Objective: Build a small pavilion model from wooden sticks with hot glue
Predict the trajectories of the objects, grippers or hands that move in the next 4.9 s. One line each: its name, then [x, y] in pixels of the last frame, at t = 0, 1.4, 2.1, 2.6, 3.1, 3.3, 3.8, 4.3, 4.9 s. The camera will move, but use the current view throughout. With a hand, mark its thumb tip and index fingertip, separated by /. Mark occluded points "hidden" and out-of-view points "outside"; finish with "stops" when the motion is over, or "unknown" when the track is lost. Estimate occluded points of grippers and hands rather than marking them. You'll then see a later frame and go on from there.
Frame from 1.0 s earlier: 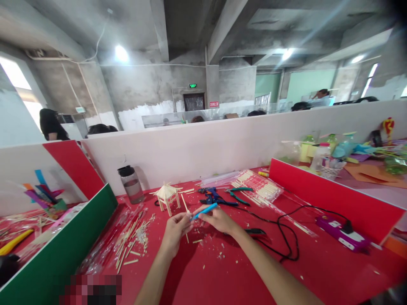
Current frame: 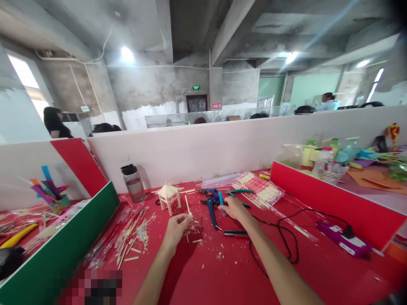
light blue pen: [221, 198] hidden hidden hidden [223, 213] hidden hidden hidden hidden
dark blue cutting pliers: [213, 213] [212, 204] [213, 202] [212, 189] [213, 189] [213, 189] [215, 189] [221, 186] [213, 189]
thin wooden stick: [188, 206] [187, 204] [188, 204] [187, 204] [184, 203] [185, 204] [196, 213] [199, 219] [198, 218]
left hand: [194, 215]/[194, 220] [194, 214]/[193, 219] [194, 214]/[193, 219] [194, 213]/[193, 218] [192, 212]/[190, 217] [192, 213]/[190, 218] [189, 225]/[190, 227] [191, 228]/[192, 231] [191, 228]/[192, 231]
right hand: [220, 207]/[223, 209] [208, 217]/[214, 201] [216, 211]/[218, 200] [215, 198]/[216, 189] unknown

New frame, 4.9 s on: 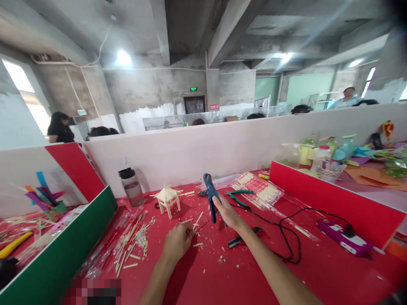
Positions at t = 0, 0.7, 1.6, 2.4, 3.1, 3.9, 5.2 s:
dark blue cutting pliers: [211, 194] [203, 208] [201, 214] [199, 217] [199, 218] [198, 223] [198, 224]
thin wooden stick: [198, 220] [180, 201] [185, 203] [189, 207] [189, 207] [187, 213] [187, 215]
left hand: [191, 231]/[192, 235] [181, 211]/[181, 211] [185, 213]/[186, 215] [188, 216]/[189, 222] [189, 217]/[189, 222] [189, 227]/[192, 215] [189, 231]/[192, 217]
right hand: [213, 196]/[209, 200] [207, 217]/[204, 212] [205, 223]/[202, 214] [206, 226]/[202, 219] [205, 225]/[201, 219] [205, 231]/[206, 229] [206, 232]/[204, 229]

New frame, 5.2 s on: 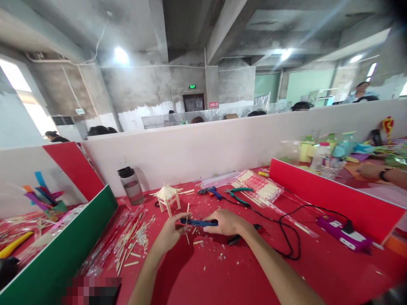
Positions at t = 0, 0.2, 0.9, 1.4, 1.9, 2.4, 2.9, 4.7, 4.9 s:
dark blue cutting pliers: [198, 222] [198, 223] [198, 223] [196, 224] [196, 224] [191, 223] [189, 224] [215, 196] [214, 198]
thin wooden stick: [188, 213] [188, 213] [188, 214] [185, 214] [185, 214] hidden hidden [198, 209] [200, 212]
left hand: [189, 229]/[192, 215] [189, 229]/[192, 215] [189, 229]/[192, 216] [186, 230]/[192, 218] [184, 231]/[192, 218] [182, 229]/[189, 217] [179, 231]/[187, 219] [191, 218]/[198, 219] [193, 222]/[199, 223]
right hand: [206, 231]/[204, 227] [206, 231]/[204, 227] [206, 231]/[204, 227] [203, 231]/[203, 229] [201, 228]/[202, 228] [198, 218]/[206, 222] [196, 219]/[206, 225] [221, 207]/[228, 203] [224, 207]/[228, 204]

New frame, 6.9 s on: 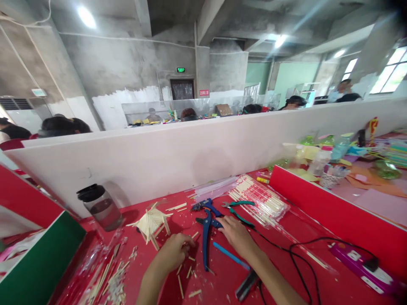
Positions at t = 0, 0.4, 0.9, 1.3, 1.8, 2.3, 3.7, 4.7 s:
thin wooden stick: [194, 236] [194, 236] [198, 234] [193, 246] hidden hidden [205, 277] [205, 277]
left hand: [184, 250]/[195, 248] [185, 250]/[195, 249] [194, 253]/[203, 253] [194, 271]/[199, 272] [182, 258]/[179, 248] [178, 253]/[177, 251] [178, 253]/[177, 252] [185, 256]/[182, 256]
right hand: [220, 227]/[216, 220] [221, 229]/[215, 228] [206, 237]/[203, 227] [193, 248]/[193, 243] [196, 259]/[191, 257] [204, 256]/[198, 258] [193, 255]/[188, 258] [193, 251]/[189, 256]

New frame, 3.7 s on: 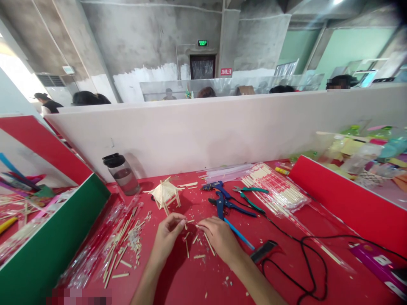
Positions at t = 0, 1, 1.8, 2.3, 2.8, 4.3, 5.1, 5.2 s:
short wooden stick piece: [189, 223] [189, 223] [190, 224] [187, 223] [187, 222] [196, 228] stops
left hand: [186, 221]/[185, 220] [192, 224]/[190, 224] [192, 224]/[191, 224] [178, 218]/[178, 222] [181, 223]/[179, 226] [197, 230]/[197, 230] [190, 225]/[189, 224] [192, 226]/[192, 226]
right hand: [200, 226]/[195, 227] [201, 222]/[196, 225] [197, 225]/[196, 227] [206, 222]/[203, 223] [211, 219]/[200, 214] [201, 225]/[198, 227] [205, 222]/[201, 223] [204, 222]/[201, 224]

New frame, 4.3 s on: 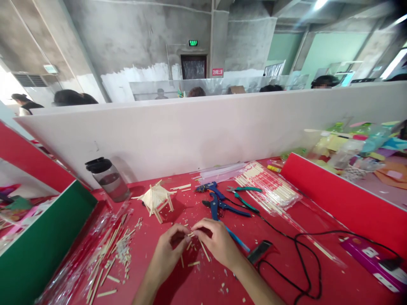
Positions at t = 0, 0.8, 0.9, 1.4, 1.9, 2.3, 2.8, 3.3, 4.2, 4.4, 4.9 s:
short wooden stick piece: [189, 235] [189, 232] [190, 232] [192, 229] [194, 235] [196, 243] [195, 239] stops
short wooden stick piece: [193, 233] [193, 231] [194, 231] [193, 229] [196, 235] [197, 243] [196, 239] stops
left hand: [190, 236]/[190, 236] [183, 232]/[182, 230] [185, 233]/[185, 232] [187, 231]/[184, 228] [193, 241]/[194, 230] [198, 250]/[200, 233] [199, 245]/[199, 231] [200, 246]/[199, 231] [198, 243]/[197, 226] [199, 244]/[199, 229] [198, 243]/[199, 231]
right hand: [194, 230]/[191, 233] [198, 227]/[194, 229] [197, 228]/[194, 230] [193, 229]/[194, 227] [195, 233]/[197, 222] [195, 242]/[196, 225] [195, 241]/[196, 226] [197, 242]/[196, 228] [197, 239]/[196, 226] [196, 240]/[196, 226] [199, 236]/[197, 225]

